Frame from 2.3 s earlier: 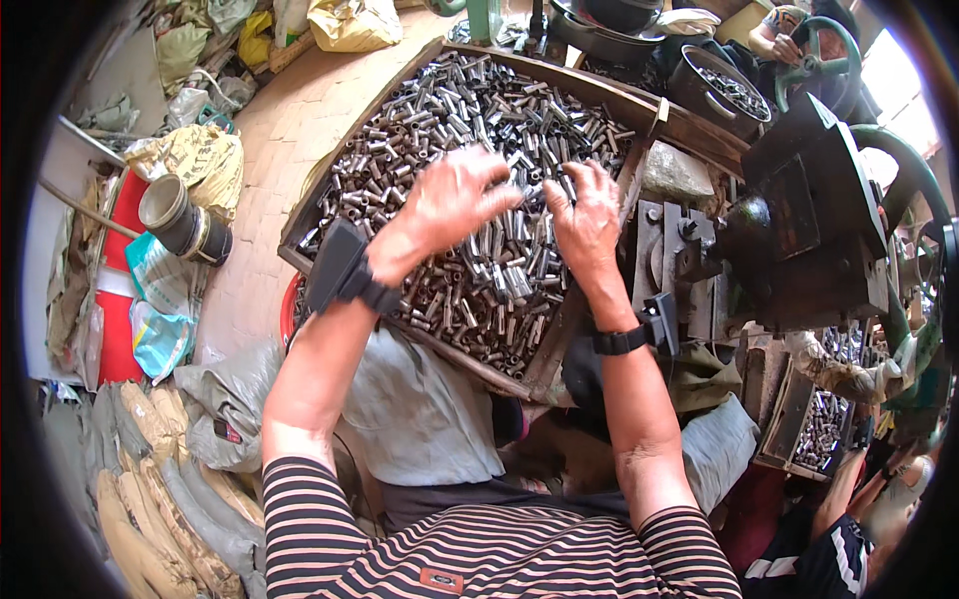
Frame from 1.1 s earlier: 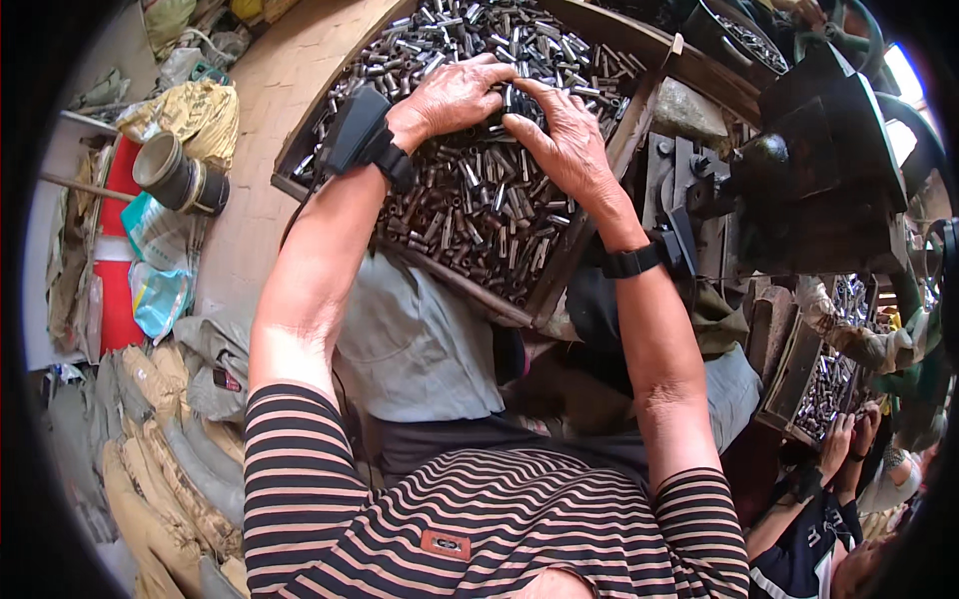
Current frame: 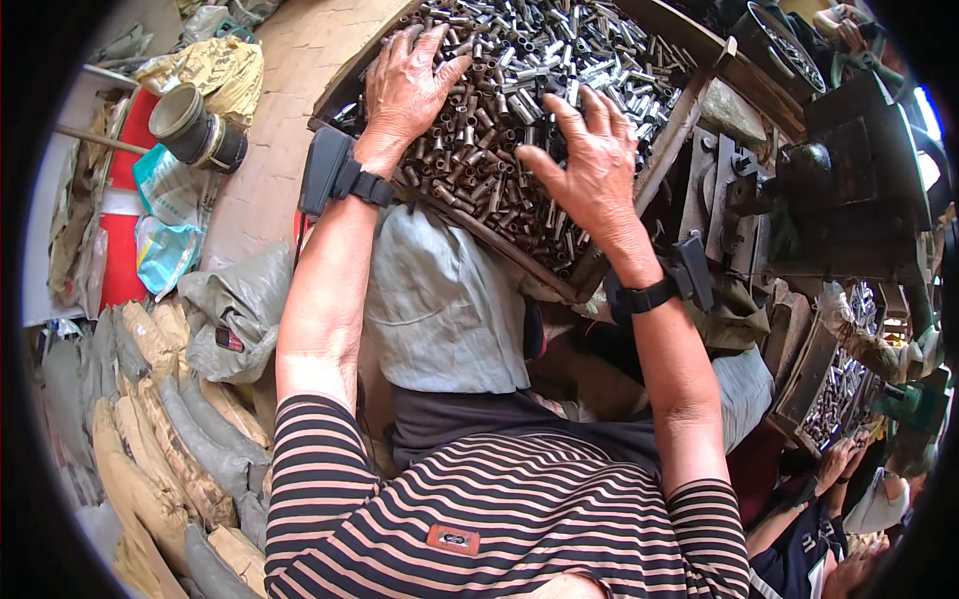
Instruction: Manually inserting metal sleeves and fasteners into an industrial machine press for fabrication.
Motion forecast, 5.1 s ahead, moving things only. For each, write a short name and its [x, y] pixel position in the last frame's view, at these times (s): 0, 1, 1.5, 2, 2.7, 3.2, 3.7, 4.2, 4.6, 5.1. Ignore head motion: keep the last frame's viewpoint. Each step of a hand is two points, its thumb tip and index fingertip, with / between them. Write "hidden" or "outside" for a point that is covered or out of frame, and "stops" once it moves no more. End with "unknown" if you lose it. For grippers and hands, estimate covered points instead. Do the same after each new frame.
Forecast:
dark metal sleeve: hidden hidden hidden hidden hidden hidden hidden [593, 243] [613, 278] [607, 309]
shiny metal sleeve: hidden hidden hidden hidden hidden hidden hidden [616, 252] [632, 289] [616, 313]
left hand: [467, 57]/[441, 23] [582, 100]/[566, 52] [433, 158]/[427, 147] [459, 195]/[444, 178] [498, 119]/[477, 114] [473, 117]/[464, 126] [491, 141]/[492, 143] [579, 236]/[582, 230] [602, 267]/[605, 263] [601, 302]/[610, 292]
right hand: [526, 145]/[556, 94] [578, 112]/[590, 75] [585, 195]/[592, 181] [575, 211]/[584, 196] [505, 206]/[509, 172] [588, 145]/[598, 137] [604, 126]/[612, 120] [635, 261]/[630, 251] [645, 297]/[644, 289] [632, 317]/[627, 307]

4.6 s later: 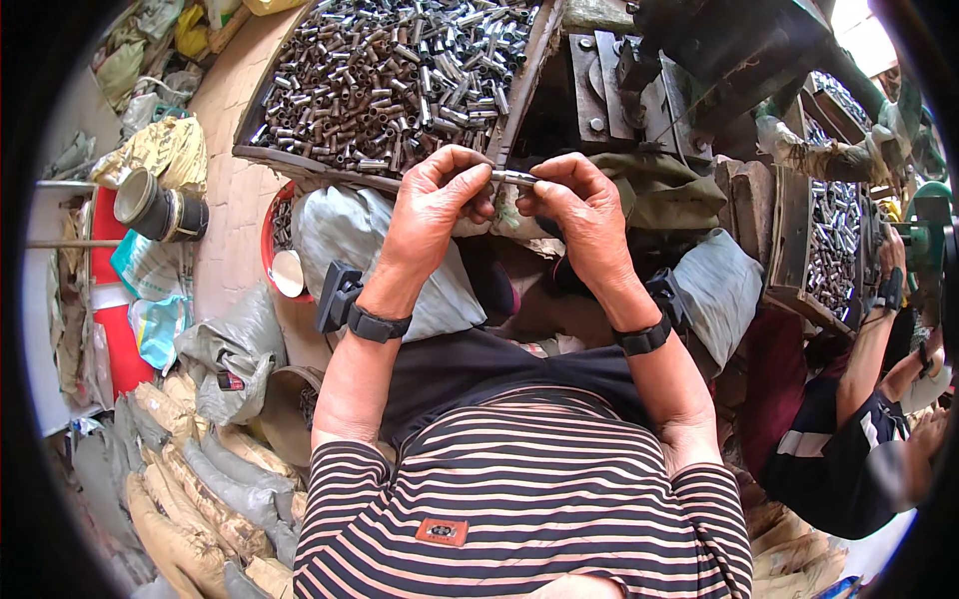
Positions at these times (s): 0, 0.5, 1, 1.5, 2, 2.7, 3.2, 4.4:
dark metal sleeve: [499, 175] [499, 203] [470, 173] [483, 180] [490, 188] [484, 177] [497, 183] [507, 196]
shiny metal sleeve: [523, 180] [516, 208] [508, 180] [504, 183] [509, 193] [511, 181] [518, 190] [523, 202]
left hand: [481, 168]/[486, 166] [487, 196]/[500, 189] [455, 170]/[463, 167] [464, 171]/[471, 170] [478, 182]/[483, 182] [467, 163]/[473, 171] [486, 169]/[489, 177] [503, 168]/[502, 187]
right hand: [540, 183]/[537, 176] [534, 206]/[526, 199] [526, 181]/[521, 182] [519, 186]/[514, 184] [526, 196]/[521, 191] [528, 187]/[524, 184] [531, 196]/[529, 191] [539, 208]/[535, 202]

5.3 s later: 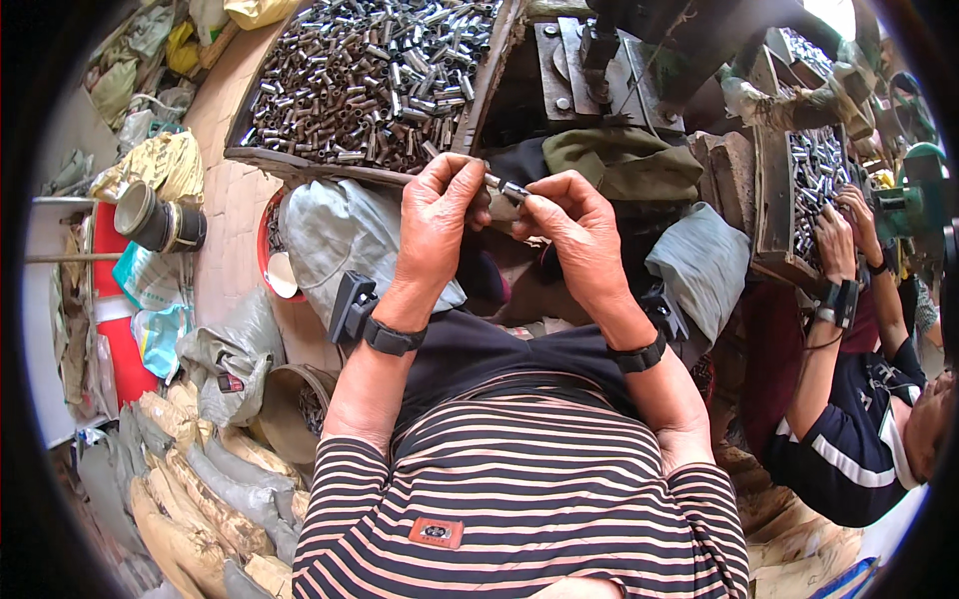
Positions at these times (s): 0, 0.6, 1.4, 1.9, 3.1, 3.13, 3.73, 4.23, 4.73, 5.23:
dark metal sleeve: [491, 181] [508, 192] hidden hidden hidden hidden hidden hidden hidden hidden
dark metal sleeve: hidden hidden hidden hidden [468, 158] [472, 158] [483, 170] [482, 171] [485, 176] [436, 174]
shiny metal sleeve: hidden hidden hidden hidden [487, 164] [488, 167] [505, 166] [502, 172] [498, 179] [448, 182]
left hand: [474, 162]/[483, 174] [502, 181]/[504, 187] [396, 170]/[407, 176] [394, 132]/[385, 127] [448, 150]/[453, 148] [451, 150]/[455, 148] [462, 171]/[465, 157] [472, 175]/[474, 164] [475, 177]/[485, 166] [419, 168]/[433, 160]
right hand: [535, 197]/[532, 195] [534, 201]/[529, 196] [448, 132]/[452, 124] [442, 133]/[446, 121] [499, 164]/[496, 161] [496, 169]/[491, 163] [525, 155]/[530, 160] [521, 169]/[525, 165] [510, 176]/[518, 177] [457, 169]/[460, 173]

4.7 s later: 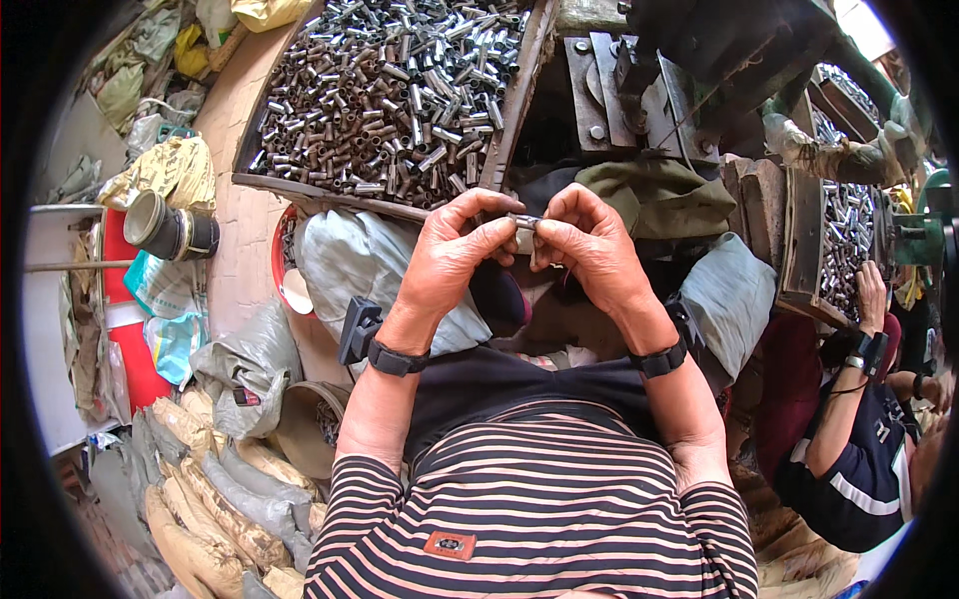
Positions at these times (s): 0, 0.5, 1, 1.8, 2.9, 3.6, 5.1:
dark metal sleeve: [517, 220] [465, 219] hidden hidden hidden hidden hidden
shiny metal sleeve: [530, 223] [478, 228] hidden hidden hidden hidden hidden
dark metal sleeve: hidden hidden hidden hidden [433, 178] [428, 182] [499, 192]
shiny metal sleeve: hidden hidden hidden hidden [487, 172] hidden [526, 188]
left hand: [507, 222]/[516, 208] [446, 213]/[461, 202] [356, 151]/[355, 146] [361, 140]/[364, 141] [411, 177]/[416, 171] [408, 183]/[415, 178] [477, 188]/[480, 184]
right hand: [544, 222]/[552, 221] [488, 215]/[490, 217] [458, 154]/[467, 136] [462, 149]/[463, 144] [505, 167]/[502, 166] [480, 153]/[476, 135] [548, 178]/[546, 178]

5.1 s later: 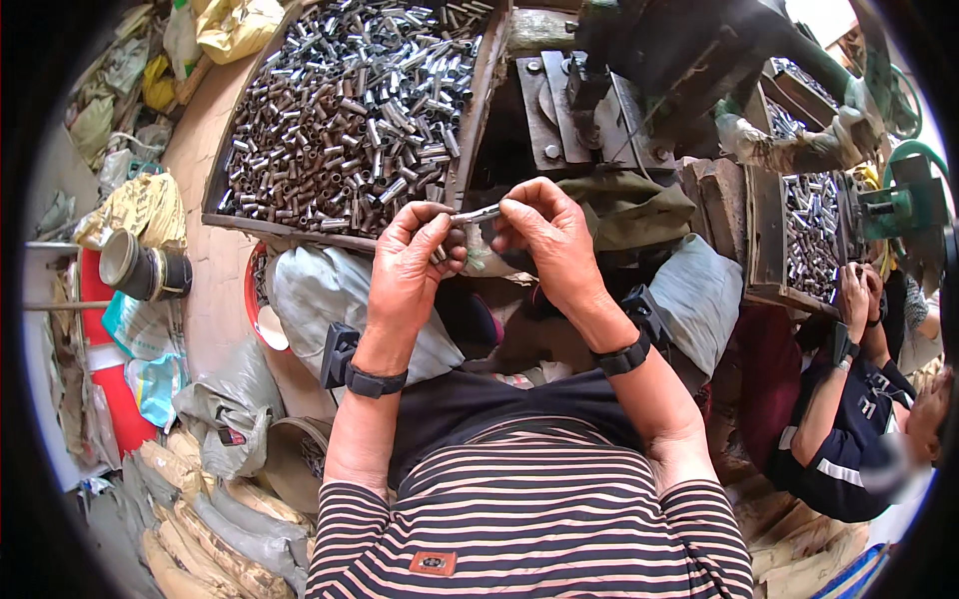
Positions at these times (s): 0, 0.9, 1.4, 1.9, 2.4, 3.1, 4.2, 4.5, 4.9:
dark metal sleeve: [460, 219] [474, 239] [457, 237] [408, 246] hidden hidden hidden hidden hidden
shiny metal sleeve: [485, 213] [490, 237] [467, 241] hidden hidden hidden hidden hidden hidden
shiny metal sleeve: hidden hidden hidden hidden hidden [441, 189] [494, 219] [486, 207] [489, 210]
left hand: [438, 217]/[441, 212] [455, 232]/[461, 226] [443, 233]/[449, 228] [388, 215]/[401, 210] [328, 192]/[327, 186] [330, 182]/[331, 180] [433, 204]/[440, 197] [441, 206]/[448, 199] [447, 207]/[455, 199]
right hand: [507, 201]/[505, 202] [508, 228]/[505, 227] [481, 232]/[480, 234] [455, 177]/[460, 163] [443, 171]/[446, 154] [459, 182]/[459, 179] [501, 210]/[500, 207] [504, 194]/[504, 209] [507, 189]/[499, 216]

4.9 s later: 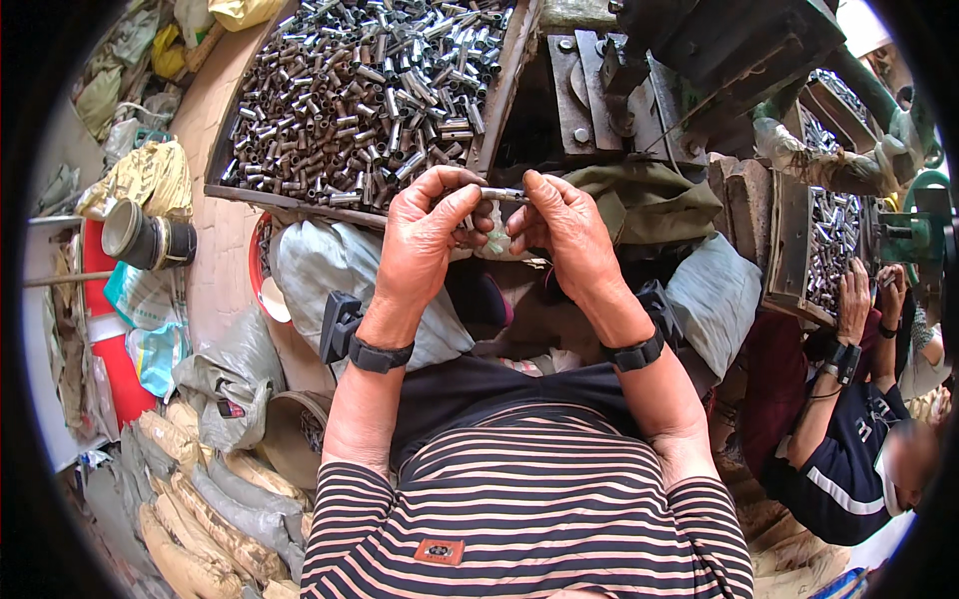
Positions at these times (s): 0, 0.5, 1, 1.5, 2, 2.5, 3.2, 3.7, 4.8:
dark metal sleeve: [490, 193] [490, 206] [488, 216] [485, 218] [489, 217] [503, 218] [568, 232] [595, 187] [586, 73]
shiny metal sleeve: [512, 195] [513, 208] [511, 215] [506, 221] [504, 219] [510, 219] [571, 234] [610, 192] [595, 72]
cloth-wrapped press handle: [818, 168] [818, 168] [818, 168] [818, 168] [818, 168] [818, 168] [818, 168] [818, 168] [854, 179]
left hand: [468, 190]/[477, 181] [471, 202]/[478, 196] [467, 213]/[472, 206] [465, 213]/[469, 206] [470, 210]/[474, 206] [488, 211]/[495, 206] [561, 229]/[560, 227] [581, 179]/[582, 174] [583, 65]/[584, 72]
right hand: [534, 174]/[523, 202] [533, 182]/[517, 213] [528, 184]/[512, 220] [521, 206]/[520, 237] [516, 204]/[520, 236] [523, 211]/[530, 241] [583, 230]/[585, 255] [679, 201]/[676, 205] [873, 116]/[881, 117]

